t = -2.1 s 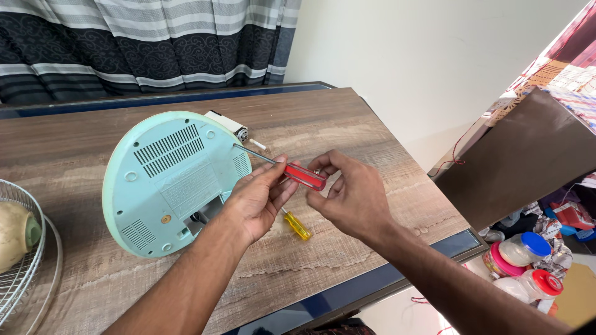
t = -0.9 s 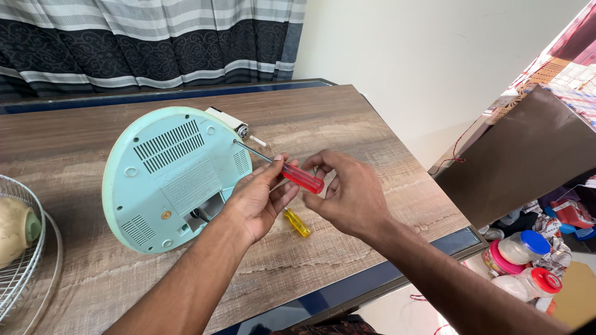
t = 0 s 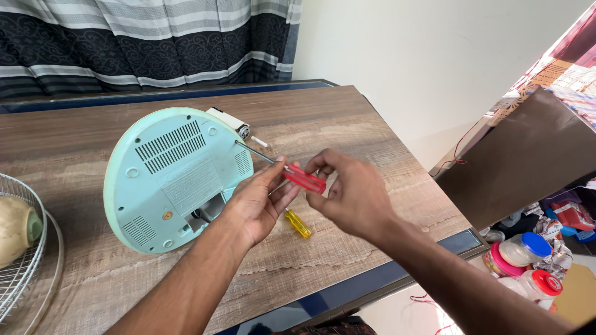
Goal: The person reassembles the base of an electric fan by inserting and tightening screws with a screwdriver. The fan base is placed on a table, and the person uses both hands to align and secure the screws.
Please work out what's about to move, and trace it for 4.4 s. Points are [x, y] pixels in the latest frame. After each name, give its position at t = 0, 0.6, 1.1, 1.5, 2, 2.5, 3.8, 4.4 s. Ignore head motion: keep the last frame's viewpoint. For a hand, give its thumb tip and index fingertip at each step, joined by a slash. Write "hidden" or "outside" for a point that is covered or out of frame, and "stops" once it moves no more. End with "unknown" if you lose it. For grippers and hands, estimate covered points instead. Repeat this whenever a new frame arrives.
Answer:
left hand: [282, 161]/[289, 166] [282, 164]/[291, 162] [284, 157]/[290, 161] [283, 161]/[289, 165] [284, 159]/[290, 159] [282, 158]/[288, 162] [282, 172]/[286, 165] [281, 173]/[285, 168]
right hand: [318, 196]/[315, 174] [324, 162]/[306, 196] [322, 171]/[298, 196] [315, 191]/[316, 170] [327, 165]/[309, 200] [316, 185]/[312, 167] [314, 187]/[316, 193] [317, 185]/[316, 195]

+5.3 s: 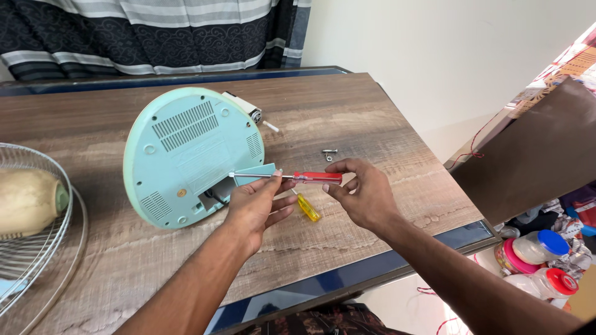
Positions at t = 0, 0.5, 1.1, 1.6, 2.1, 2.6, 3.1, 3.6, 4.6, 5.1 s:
red-handled screwdriver: [297, 177] [267, 211] [257, 216] stops
light blue fan base: [193, 156] [193, 156] [193, 156] [193, 156] [193, 156] [193, 156] [207, 152] [208, 153] [209, 155] [200, 156]
small screw: hidden [252, 123] [252, 123] [252, 123] [252, 123] [252, 123] [252, 123] [252, 123] [260, 125] [271, 116]
left hand: [278, 176]/[289, 183] [249, 216]/[261, 224] [242, 220]/[252, 228] [241, 218]/[251, 229] [256, 172]/[250, 192] [249, 138]/[234, 123] [221, 131]/[187, 72] [218, 123]/[196, 91] [216, 126]/[195, 91] [239, 113]/[228, 94]
right hand: [327, 190]/[331, 173] [300, 219]/[299, 205] [287, 221]/[289, 209] [289, 218]/[288, 205] [280, 165]/[285, 155] [278, 142]/[281, 136] [270, 135]/[277, 129] [256, 129]/[265, 126] [263, 133]/[266, 130] [277, 124]/[281, 120]

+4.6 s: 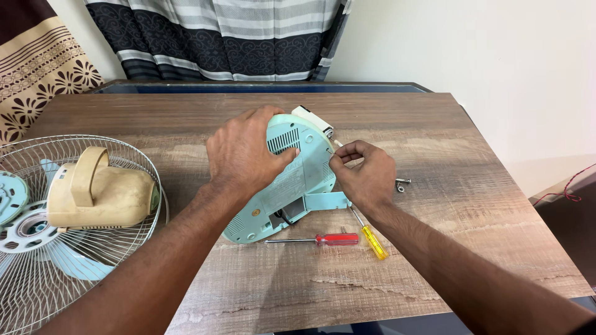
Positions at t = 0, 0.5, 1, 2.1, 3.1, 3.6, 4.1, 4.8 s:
small screw: [333, 154] [352, 153] [375, 156] [454, 144] [426, 173] [401, 184] [395, 185] hidden
left hand: [294, 155]/[279, 120] [324, 150]/[315, 131] [372, 164]/[370, 159] [441, 154]/[432, 151] [433, 197]/[417, 175] [412, 204]/[393, 186] [410, 207]/[393, 190] [425, 181]/[416, 177]
right hand: [335, 162]/[338, 158] [357, 161]/[360, 156] [380, 162]/[384, 156] [460, 150]/[455, 144] [432, 179]/[428, 175] [406, 188]/[404, 185] [404, 190]/[400, 184] [442, 163]/[435, 166]

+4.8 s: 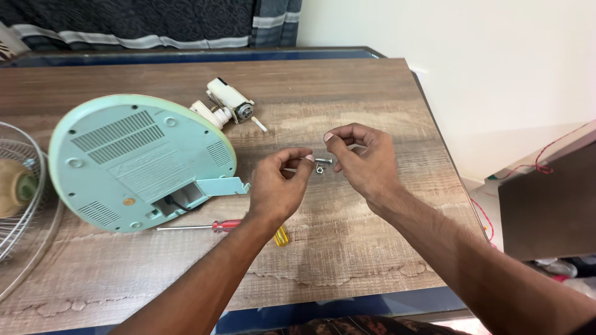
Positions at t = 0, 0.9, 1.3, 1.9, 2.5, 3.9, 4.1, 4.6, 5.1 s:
red-handled screwdriver: [215, 226] [215, 226] [210, 232] [218, 228] [258, 191] [234, 218] [244, 222] [235, 198] [232, 182]
left hand: [310, 160]/[309, 155] [192, 221]/[215, 222] [191, 230]/[212, 233] [192, 233]/[211, 233] [233, 211]/[238, 202] [209, 237]/[218, 229] [224, 230]/[231, 228] [226, 204]/[233, 195] [217, 188]/[226, 180]
right hand: [327, 140]/[327, 143] [241, 212]/[244, 194] [233, 237]/[235, 214] [252, 236]/[238, 217] [254, 214]/[256, 197] [231, 238]/[235, 230] [246, 239]/[246, 233] [238, 207]/[239, 218] [234, 177]/[233, 199]

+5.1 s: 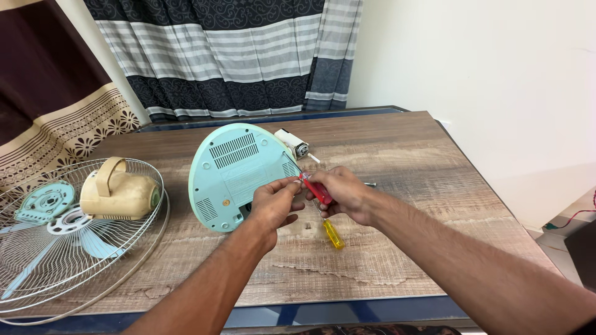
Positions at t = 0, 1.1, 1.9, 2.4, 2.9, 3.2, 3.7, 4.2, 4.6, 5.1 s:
red-handled screwdriver: [307, 180] [324, 217] [323, 214] [324, 209] [326, 209] [325, 204] stops
left hand: [297, 185]/[301, 183] [319, 220]/[314, 210] [318, 217]/[310, 208] [320, 203]/[314, 201] [321, 207]/[316, 202] [320, 204]/[321, 203] [324, 199]/[323, 202] stops
right hand: [310, 175]/[307, 194] [324, 227]/[326, 230] [325, 222]/[322, 228] [330, 207]/[322, 218] [324, 209]/[326, 225] [327, 214]/[337, 223] [330, 201]/[330, 222] [337, 204]/[337, 224] [330, 213]/[347, 212] [336, 194]/[335, 214]

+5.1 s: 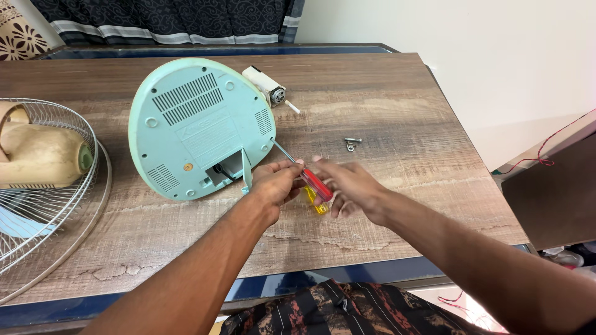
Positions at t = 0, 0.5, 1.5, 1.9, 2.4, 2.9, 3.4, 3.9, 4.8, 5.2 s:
right hand: [318, 161]/[315, 183] [320, 168]/[305, 194] [313, 190]/[324, 181] [308, 173]/[327, 162] [326, 171]/[306, 194] [319, 175]/[318, 199] [320, 192]/[330, 187] [316, 192]/[331, 181] [322, 180]/[329, 198] [315, 187]/[326, 190]

